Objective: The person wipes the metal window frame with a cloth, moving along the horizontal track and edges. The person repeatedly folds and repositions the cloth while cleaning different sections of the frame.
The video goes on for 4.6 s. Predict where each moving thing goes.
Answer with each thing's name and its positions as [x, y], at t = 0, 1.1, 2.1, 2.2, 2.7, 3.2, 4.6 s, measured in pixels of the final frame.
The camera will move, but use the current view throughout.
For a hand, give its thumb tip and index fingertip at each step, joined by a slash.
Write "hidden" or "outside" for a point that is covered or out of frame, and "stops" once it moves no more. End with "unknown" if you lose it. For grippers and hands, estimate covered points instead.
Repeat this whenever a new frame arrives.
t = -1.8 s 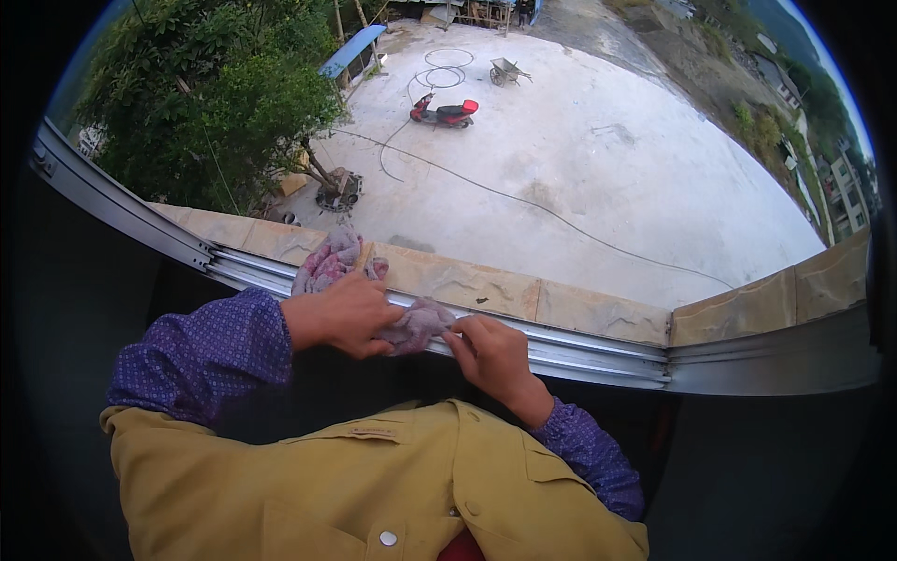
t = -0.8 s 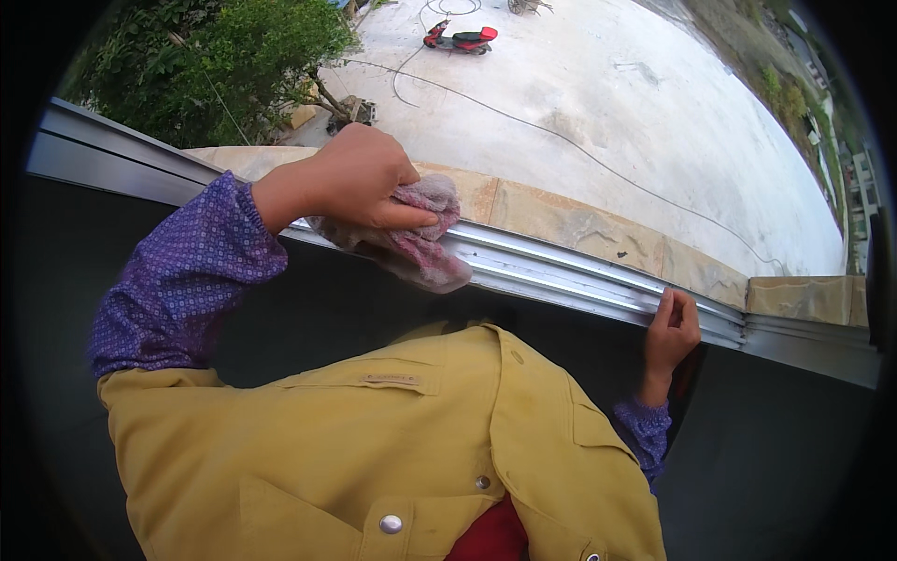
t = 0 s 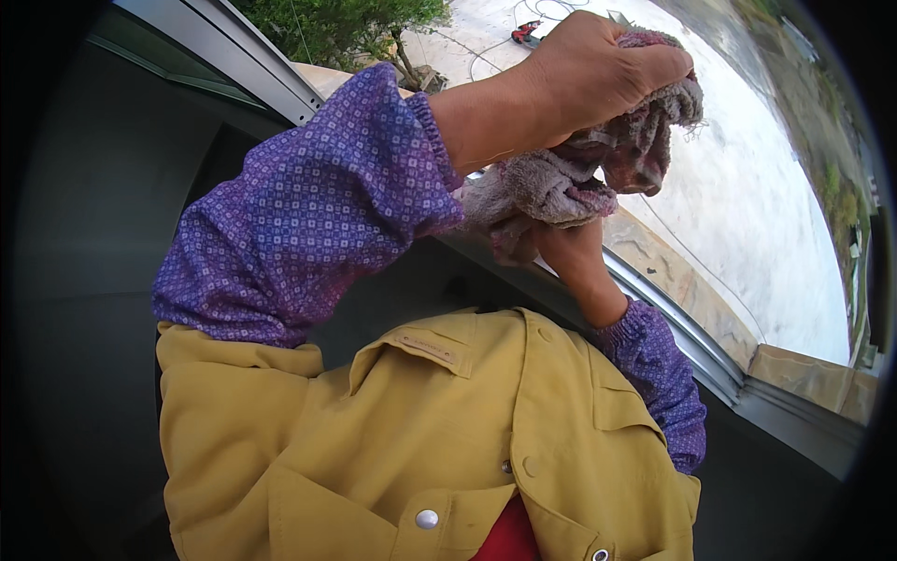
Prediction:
pink and grey cloth: [589, 161] [577, 166] [581, 210] [595, 209] [534, 151] [564, 176] [537, 159]
left hand: [689, 71]/[675, 80] [479, 38]/[493, 53] [507, 139]/[512, 155] [499, 117]/[509, 133] [525, 101]/[547, 111] [515, 114]/[540, 117] [490, 89]/[511, 79]
right hand: [518, 206]/[532, 159] [747, 158]/[743, 161] unknown

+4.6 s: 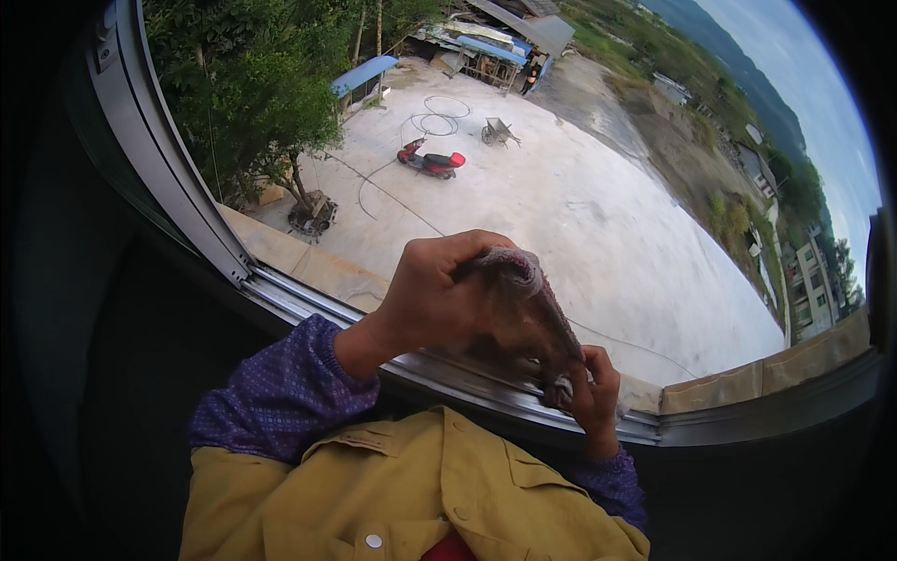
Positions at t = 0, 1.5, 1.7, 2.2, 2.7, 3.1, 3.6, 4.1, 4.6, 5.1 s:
pink and grey cloth: [521, 320] [563, 362] [548, 373] [523, 370] [515, 368] [496, 366] [478, 353] [452, 355] [430, 341] [407, 344]
left hand: [499, 265]/[520, 255] [529, 297]/[542, 291] [473, 353]/[489, 355] [440, 403]/[446, 392] [429, 398]/[429, 385] [383, 370]/[361, 362] [424, 368]/[424, 358] [364, 350]/[376, 348] [363, 352]/[373, 357] [267, 447]/[301, 443]
right hand: [572, 362]/[573, 355] [621, 377]/[626, 370] [548, 410]/[556, 398] [525, 424]/[521, 413] [520, 418]/[512, 408] [513, 414]/[504, 406] [500, 410]/[483, 398] [490, 395]/[488, 380] [455, 374]/[462, 362] [424, 371]/[433, 357]

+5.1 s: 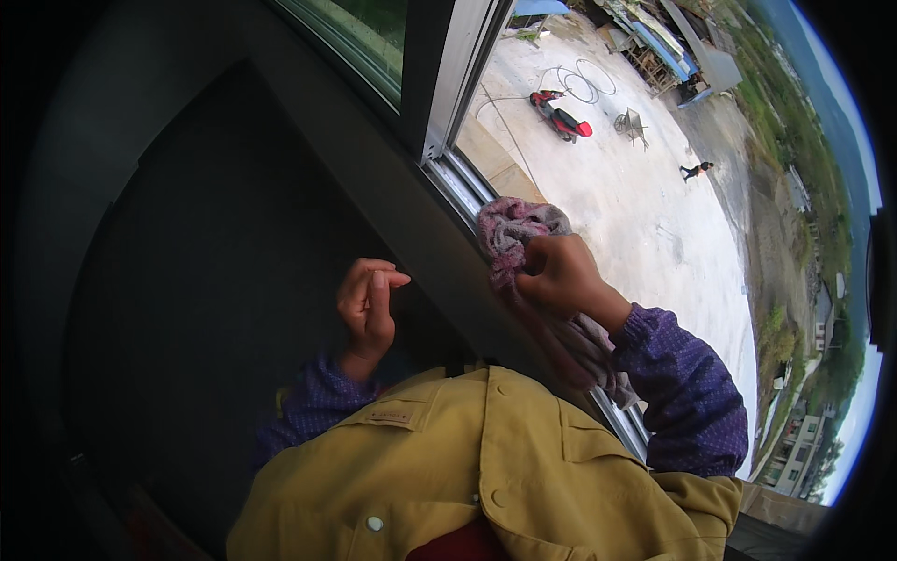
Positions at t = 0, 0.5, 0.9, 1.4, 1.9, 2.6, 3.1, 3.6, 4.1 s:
pink and grey cloth: [521, 250] [499, 246] [472, 222] [499, 208] [501, 217] [492, 217] [502, 223] [495, 228] [483, 228]
left hand: [378, 272]/[402, 283] [359, 374]/[388, 375] [373, 349]/[399, 359] [378, 345]/[399, 359] [374, 339]/[396, 353] [391, 341]/[408, 360] [373, 339]/[391, 358] [376, 339]/[393, 358] [396, 345]/[408, 362]
right hand: [525, 276]/[534, 270] [492, 236]/[505, 231] [449, 243]/[474, 233] [429, 236]/[449, 220] [454, 255]/[440, 228] [440, 259]/[425, 246] [458, 268]/[457, 247] [445, 268]/[444, 234] [443, 273]/[439, 237]

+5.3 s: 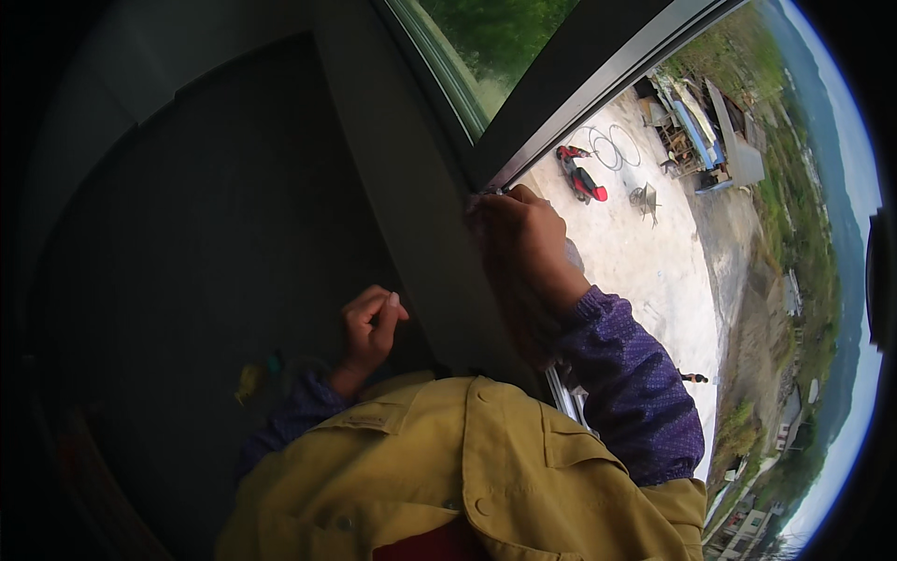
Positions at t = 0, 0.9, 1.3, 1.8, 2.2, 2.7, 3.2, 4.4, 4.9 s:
pink and grey cloth: [512, 273] [535, 292] [548, 283] [542, 278] [530, 278] [525, 275] [521, 268] [538, 288] [535, 293]
left hand: [395, 298]/[399, 317] [482, 263]/[486, 242] [533, 309]/[533, 295] [491, 187]/[491, 184] [485, 249]/[483, 238] [479, 255]/[471, 235] [477, 244]/[471, 216] [513, 319]/[481, 277] [518, 346]/[495, 304]
right hand: [487, 217]/[486, 204] [511, 256]/[531, 255] [564, 319]/[590, 310] [584, 309]/[593, 292] [547, 268]/[555, 265] [544, 261]/[549, 262] [538, 265]/[542, 262] [552, 257]/[553, 256] [547, 257]/[553, 258]

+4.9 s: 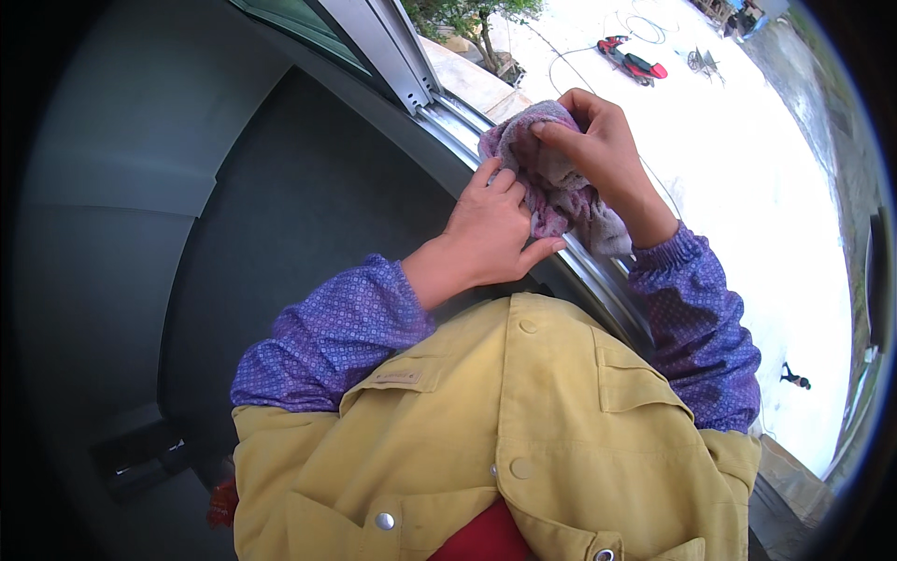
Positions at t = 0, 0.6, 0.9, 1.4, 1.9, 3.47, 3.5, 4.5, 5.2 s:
pink and grey cloth: [549, 175] [570, 178] [589, 188] [588, 193] [585, 197] [701, 243] [704, 245] [579, 133] [697, 268]
left hand: [558, 247]/[517, 207] [564, 251]/[548, 238] [592, 269]/[572, 260] [572, 246]/[568, 236] [552, 225]/[566, 217] [699, 279]/[702, 259] [702, 270]/[704, 249] [518, 27]/[535, 38] [643, 287]/[663, 282]
right hand: [537, 127]/[549, 126] [577, 139]/[585, 135] [589, 150]/[596, 146] [587, 153]/[599, 153] [587, 159]/[596, 156] [701, 173]/[703, 155] [710, 169]/[712, 152] [600, 151]/[610, 145] [684, 338]/[692, 323]

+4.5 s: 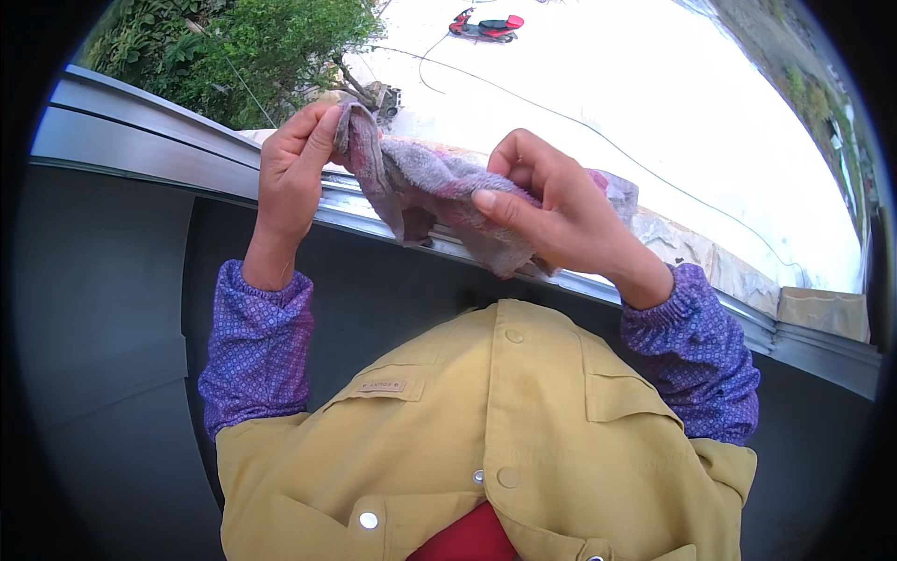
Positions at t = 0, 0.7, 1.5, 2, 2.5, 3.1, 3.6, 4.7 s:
pink and grey cloth: [448, 194] [659, 235] [855, 267] [757, 236] [699, 281] [690, 274] [701, 295] [698, 301]
left hand: [329, 117]/[355, 112] [606, 295]/[626, 278] [797, 224]/[765, 92] [724, 152]/[722, 156] [670, 343]/[684, 326] [684, 327]/[702, 324] [700, 288]/[701, 292] [720, 295]/[712, 286]
right hand: [479, 203]/[490, 184] [676, 310]/[678, 293] unknown

